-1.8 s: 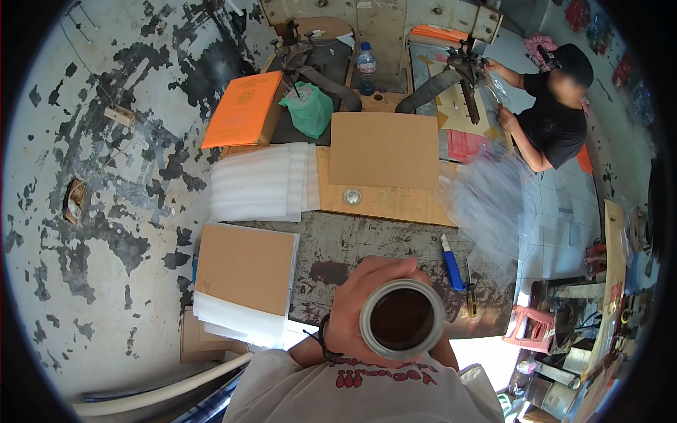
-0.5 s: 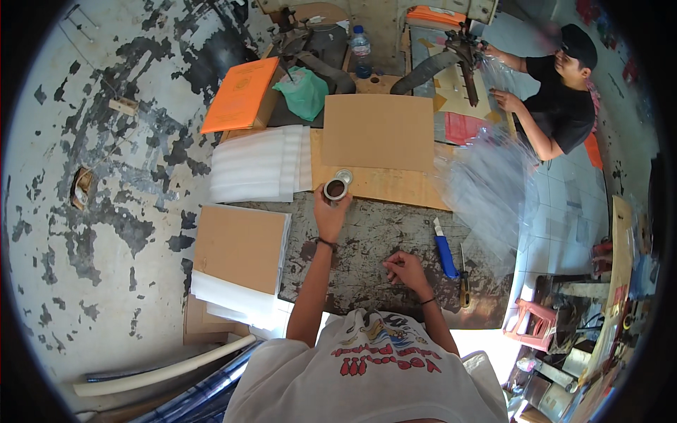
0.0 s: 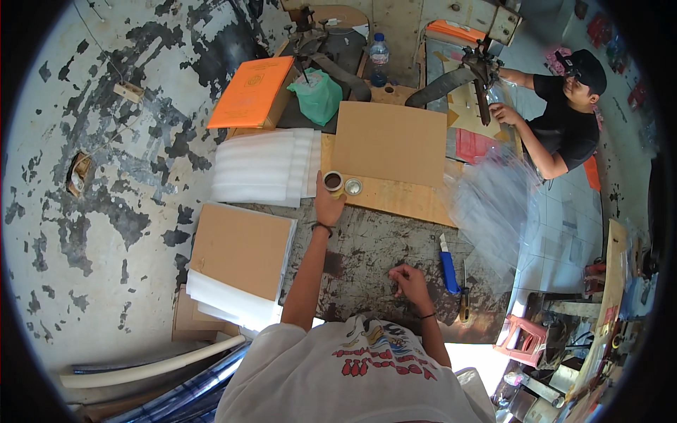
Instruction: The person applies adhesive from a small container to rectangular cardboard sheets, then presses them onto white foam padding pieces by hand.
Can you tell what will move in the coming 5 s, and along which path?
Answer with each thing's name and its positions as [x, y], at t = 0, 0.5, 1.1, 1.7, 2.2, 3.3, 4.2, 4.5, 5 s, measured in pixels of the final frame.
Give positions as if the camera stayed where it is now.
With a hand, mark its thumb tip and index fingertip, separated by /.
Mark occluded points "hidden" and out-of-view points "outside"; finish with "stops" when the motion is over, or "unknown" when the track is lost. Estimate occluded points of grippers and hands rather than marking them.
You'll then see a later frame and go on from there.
brown cardboard sheet: [390, 144] [387, 141] [421, 133] [376, 280] [374, 275] [371, 271] [359, 273] stops
left hand: [340, 187]/[318, 171] [343, 143]/[333, 136] [329, 143]/[339, 140] [313, 269]/[312, 262] [340, 296]/[321, 269] [330, 282]/[314, 269] [323, 279]/[312, 269] [311, 283]/[309, 275] [314, 281]/[312, 275]
right hand: [391, 273]/[390, 273] [388, 272]/[395, 277] [399, 269]/[397, 269] [450, 291]/[443, 281] [422, 293]/[426, 289] [417, 288]/[420, 286] [343, 181]/[343, 176] [337, 194]/[340, 177] [337, 185]/[342, 175]

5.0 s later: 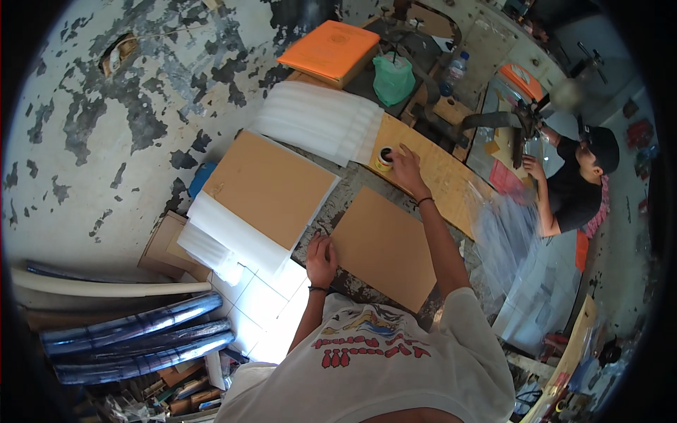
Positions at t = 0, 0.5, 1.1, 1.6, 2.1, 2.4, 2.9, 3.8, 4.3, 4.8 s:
left hand: [330, 245]/[329, 238] [328, 244]/[327, 238] [328, 246]/[327, 240] [328, 244]/[327, 239] [328, 245]/[326, 239] [328, 245]/[326, 239] [327, 245]/[326, 238] [315, 248]/[317, 236] stops
right hand: [382, 161]/[386, 155] [429, 123]/[396, 127] [461, 121]/[422, 110] [431, 191]/[386, 188] [346, 242]/[348, 218] [349, 225]/[353, 200] [349, 237]/[353, 212] [340, 269]/[340, 251] [360, 236]/[362, 220] [384, 236]/[390, 220]

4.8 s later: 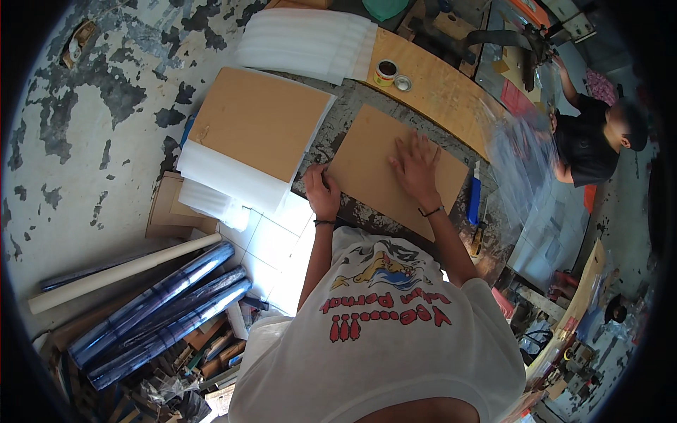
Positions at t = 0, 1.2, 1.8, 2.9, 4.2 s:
right hand: [394, 158]/[399, 140] [379, 85]/[388, 71] [405, 52]/[396, 54] [464, 103]/[436, 76] [401, 162]/[401, 147]

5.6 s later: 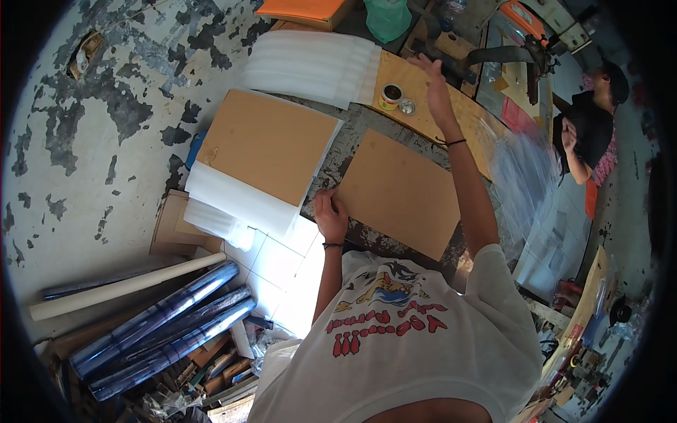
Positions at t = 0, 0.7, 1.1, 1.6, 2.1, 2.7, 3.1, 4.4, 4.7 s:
right hand: [438, 60]/[410, 58] [540, 120]/[492, 83] [447, 206]/[447, 193] [420, 215]/[422, 203] [440, 235]/[442, 224] [405, 113]/[406, 97] [385, 110]/[393, 100] [446, 217]/[451, 204] [437, 240]/[442, 229]

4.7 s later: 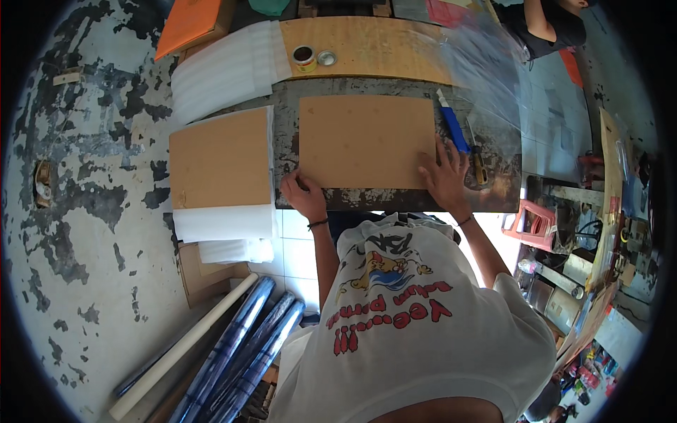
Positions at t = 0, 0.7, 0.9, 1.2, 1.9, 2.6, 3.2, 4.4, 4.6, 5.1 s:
white foam sheet: [239, 66] [239, 66] [239, 66] [239, 66] [252, 58] [237, 68] [231, 65] [381, 139] [373, 146] [367, 139]
left hand: [302, 175]/[299, 169] [304, 178]/[299, 169] [307, 178]/[300, 169] [311, 182]/[303, 167] [223, 69]/[224, 62] [201, 74]/[208, 89] [190, 75]/[196, 73] [309, 138]/[318, 140] [307, 149]/[305, 146] [304, 145]/[297, 138]
right hand: [422, 168]/[422, 154] [389, 137]/[385, 125] [354, 139]/[352, 127] [328, 142]/[326, 132] [433, 142]/[430, 141] [250, 60]/[268, 38] [261, 65]/[277, 32] [447, 149]/[476, 130] [434, 152]/[458, 129] [425, 147]/[450, 125]

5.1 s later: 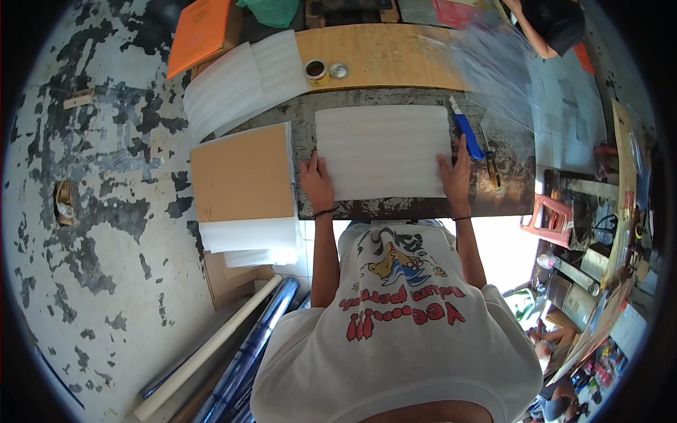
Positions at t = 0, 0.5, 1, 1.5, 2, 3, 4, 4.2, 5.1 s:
left hand: [323, 159]/[316, 152] [322, 157]/[317, 151] [321, 157]/[316, 150] [360, 150]/[349, 128] [370, 161]/[357, 134] [369, 162]/[358, 133] [370, 158]/[356, 129] [372, 160]/[364, 134] [377, 150]/[365, 124]
right hand: [440, 157]/[464, 134] [439, 155]/[463, 135] [439, 154]/[461, 135] [405, 149]/[412, 125] [397, 157]/[403, 131] [399, 154]/[402, 131] [404, 151]/[403, 129] [403, 152]/[401, 130] [410, 147]/[420, 123]

